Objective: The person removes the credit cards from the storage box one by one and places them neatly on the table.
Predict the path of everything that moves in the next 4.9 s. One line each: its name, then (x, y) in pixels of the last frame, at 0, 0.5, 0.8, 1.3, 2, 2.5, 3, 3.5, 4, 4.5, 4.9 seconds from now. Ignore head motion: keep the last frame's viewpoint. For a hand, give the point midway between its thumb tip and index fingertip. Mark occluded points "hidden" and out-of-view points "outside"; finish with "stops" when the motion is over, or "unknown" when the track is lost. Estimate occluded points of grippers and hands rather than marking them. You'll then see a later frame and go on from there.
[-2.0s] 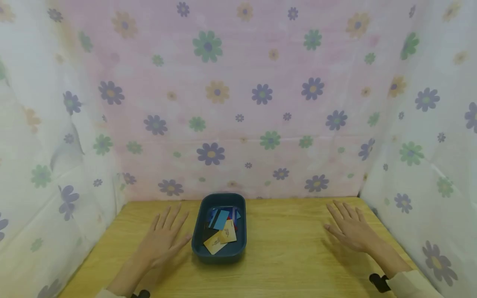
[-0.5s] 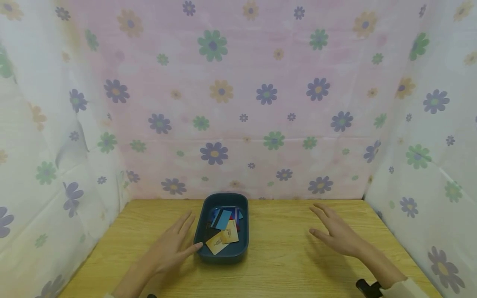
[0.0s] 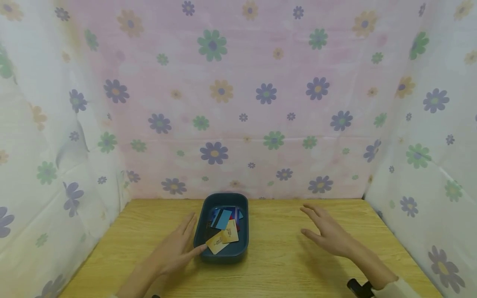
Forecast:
left hand: (196, 228) (199, 231) (202, 232) (203, 235) stops
right hand: (295, 218) (283, 219) (276, 220) (265, 221) (253, 221) (243, 222) (232, 225) (219, 224) (217, 216) stops

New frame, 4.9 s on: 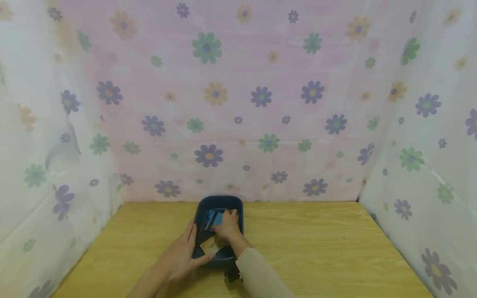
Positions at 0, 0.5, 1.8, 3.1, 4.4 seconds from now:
light blue card with black stripe: (215, 220) (215, 221) (213, 223) (212, 221) (233, 216)
right hand: (214, 217) (214, 218) (210, 216) (213, 213) (234, 210)

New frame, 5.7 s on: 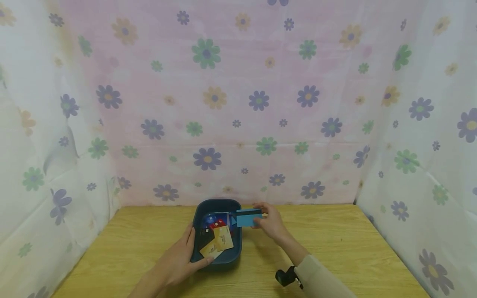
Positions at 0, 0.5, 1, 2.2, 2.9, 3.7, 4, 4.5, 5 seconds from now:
light blue card with black stripe: (250, 218) (258, 216) (262, 217) (258, 219) stops
right hand: (248, 213) (257, 212) (260, 214) (256, 215) (254, 216) (255, 217) (255, 218) (255, 214) (259, 218)

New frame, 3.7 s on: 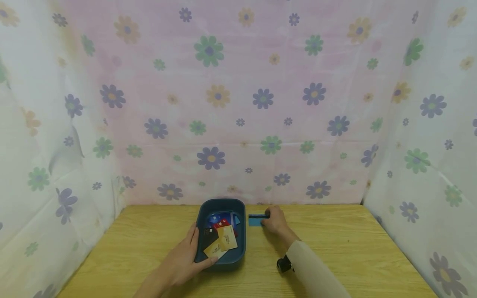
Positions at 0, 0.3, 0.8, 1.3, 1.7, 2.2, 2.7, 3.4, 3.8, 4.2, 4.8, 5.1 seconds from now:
right hand: (259, 217) (259, 218) (260, 214) (263, 218) (263, 220) (258, 221) (249, 224) (233, 226) (223, 228) (217, 233) (218, 236) (217, 237)

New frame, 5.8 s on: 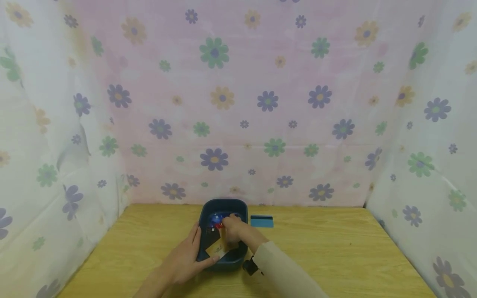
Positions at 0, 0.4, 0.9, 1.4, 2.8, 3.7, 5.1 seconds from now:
gold and cream VIP card: (227, 239) (227, 241) (227, 243) (226, 245) (229, 243) (240, 236) (262, 229)
right hand: (221, 234) (223, 236) (221, 237) (218, 240) (226, 232) (241, 226) (262, 222)

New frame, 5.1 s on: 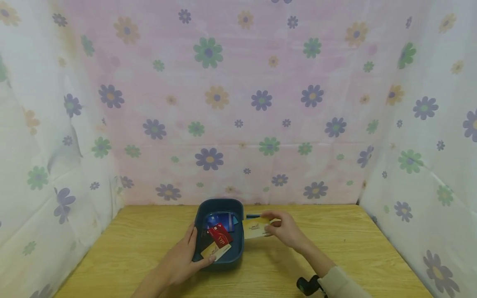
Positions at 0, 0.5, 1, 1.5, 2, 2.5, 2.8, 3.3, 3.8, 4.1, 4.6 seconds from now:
gold and cream VIP card: (257, 228) (274, 225) (282, 222) stops
right hand: (258, 221) (274, 218) (283, 217) (285, 214) (284, 216) (282, 215) (281, 215) stops

